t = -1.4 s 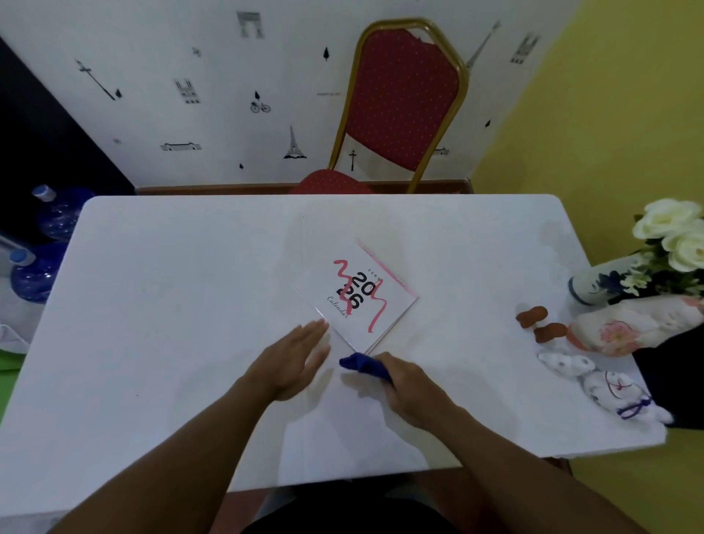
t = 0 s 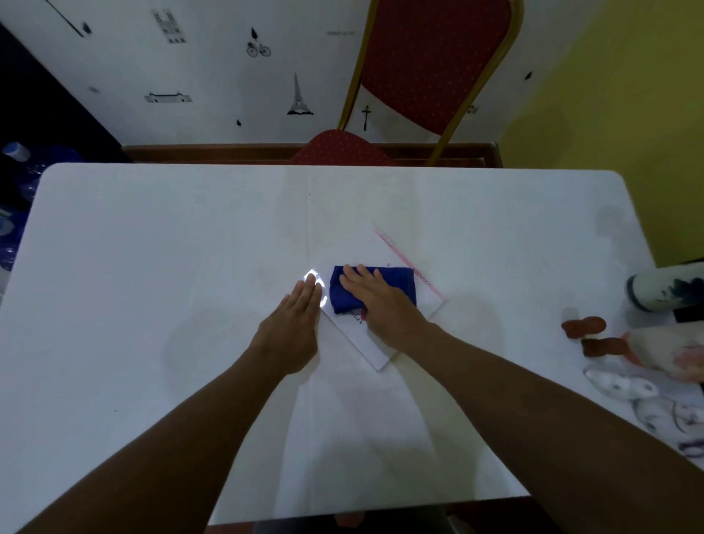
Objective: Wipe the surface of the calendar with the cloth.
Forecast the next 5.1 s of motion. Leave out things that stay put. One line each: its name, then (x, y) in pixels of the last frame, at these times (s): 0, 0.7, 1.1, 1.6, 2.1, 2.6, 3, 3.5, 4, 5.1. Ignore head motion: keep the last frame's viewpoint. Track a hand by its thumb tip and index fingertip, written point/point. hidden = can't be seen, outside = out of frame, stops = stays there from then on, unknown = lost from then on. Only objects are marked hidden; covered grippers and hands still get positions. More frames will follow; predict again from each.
blue cloth: (373, 288) (390, 304) (389, 271) (403, 335) (379, 313) (407, 269) (379, 343) (388, 300) (402, 276) (384, 317)
right hand: (365, 310)/(345, 272) (415, 320)/(396, 283) (354, 281)/(359, 251) (399, 351)/(369, 322) (362, 329)/(343, 300) (391, 268)/(380, 242) (361, 363)/(342, 337) (364, 313)/(350, 287) (377, 278)/(371, 253) (367, 332)/(350, 307)

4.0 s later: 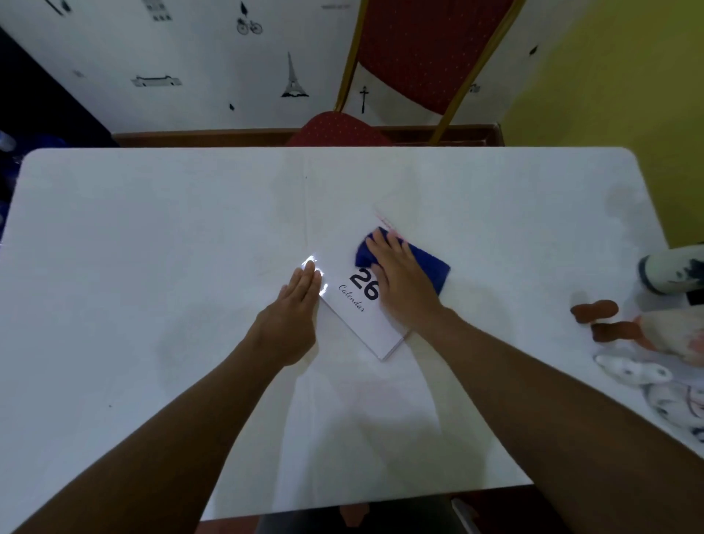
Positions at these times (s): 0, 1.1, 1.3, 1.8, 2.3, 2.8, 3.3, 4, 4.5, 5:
blue cloth: (405, 262) (386, 305) (393, 310) (389, 270) (355, 331) (389, 272) (380, 283) (369, 275) (396, 296) (371, 305)
right hand: (378, 264)/(372, 239) (369, 320)/(351, 296) (375, 319)/(356, 299) (369, 276)/(360, 246) (368, 320)/(349, 308) (374, 294)/(365, 262) (362, 297)/(351, 267) (350, 280)/(339, 249) (379, 288)/(372, 257) (354, 329)/(345, 293)

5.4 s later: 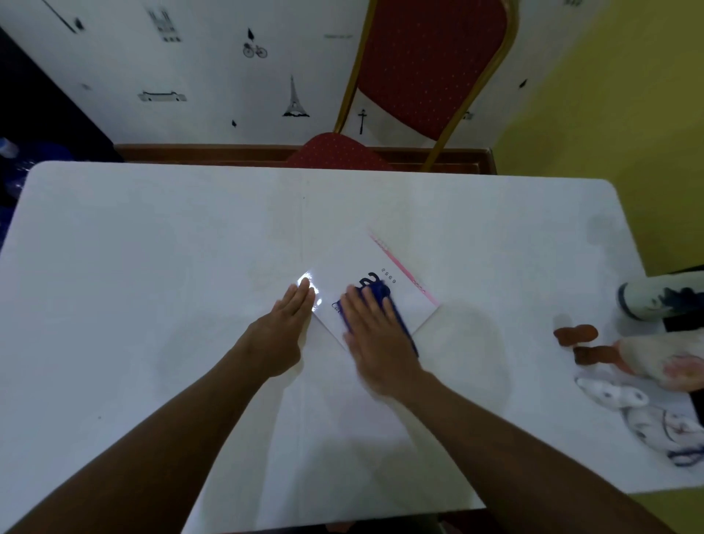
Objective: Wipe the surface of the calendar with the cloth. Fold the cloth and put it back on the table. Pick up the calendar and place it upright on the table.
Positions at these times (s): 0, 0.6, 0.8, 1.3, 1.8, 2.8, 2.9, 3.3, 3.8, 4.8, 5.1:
blue cloth: (376, 323) (367, 268) (356, 314) (367, 276) (354, 319) (372, 381) (374, 386) (366, 432) stops
white 2026 desk calendar: (370, 297) (370, 297) (370, 297) (370, 297) (370, 297) (370, 297) (370, 297) (370, 297) (370, 297) (374, 300) (365, 312)
left hand: (288, 335)/(308, 283) (293, 338)/(309, 283) (293, 336)/(309, 283) (293, 337)/(309, 283) (296, 333)/(310, 284) (343, 361)/(346, 359) (342, 380)/(343, 376) (350, 491)/(344, 460) (353, 448)/(356, 428) (331, 282)/(318, 253) (330, 297)/(305, 269)
right hand: (351, 331)/(352, 295) (350, 269)/(348, 238) (344, 324)/(332, 293) (351, 278)/(342, 249) (341, 340)/(331, 305) (383, 379)/(384, 364) (390, 389)/(387, 376) (392, 489)/(387, 455) (388, 444)/(387, 400) (396, 341)/(418, 313) (405, 338)/(407, 313)

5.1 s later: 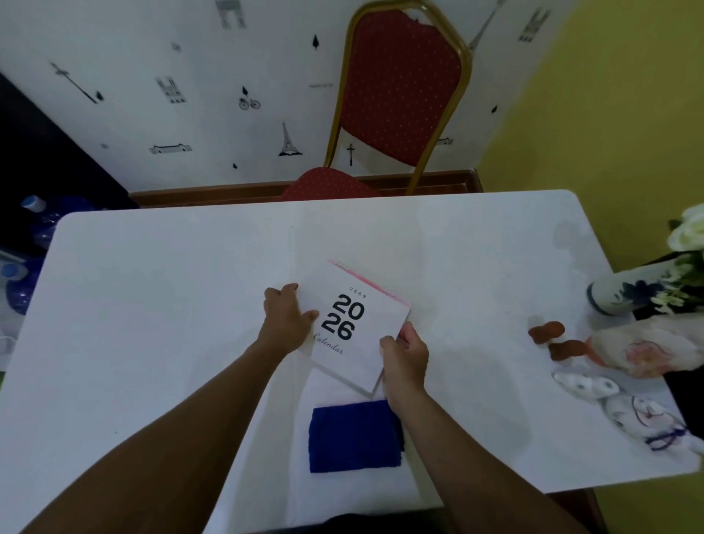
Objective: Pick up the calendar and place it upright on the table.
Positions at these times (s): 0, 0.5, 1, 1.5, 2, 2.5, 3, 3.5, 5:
white 2026 desk calendar: (350, 324) (342, 302) (347, 323) (350, 326) (349, 323) (349, 322) (348, 323) (397, 296) (550, 267)
left hand: (316, 311)/(294, 288) (307, 309)/(281, 290) (303, 351)/(297, 313) (281, 364)/(295, 323) (274, 366)/(291, 325) (273, 370)/(293, 323) (289, 370)/(290, 311) (358, 328)/(352, 269) (515, 265)/(521, 229)
right hand: (384, 344)/(384, 321) (383, 325)/(405, 293) (389, 349)/(397, 313) (417, 356)/(394, 341) (403, 360)/(392, 334) (411, 362)/(396, 329) (409, 357)/(419, 309) (438, 334)/(464, 277) (581, 320)/(609, 292)

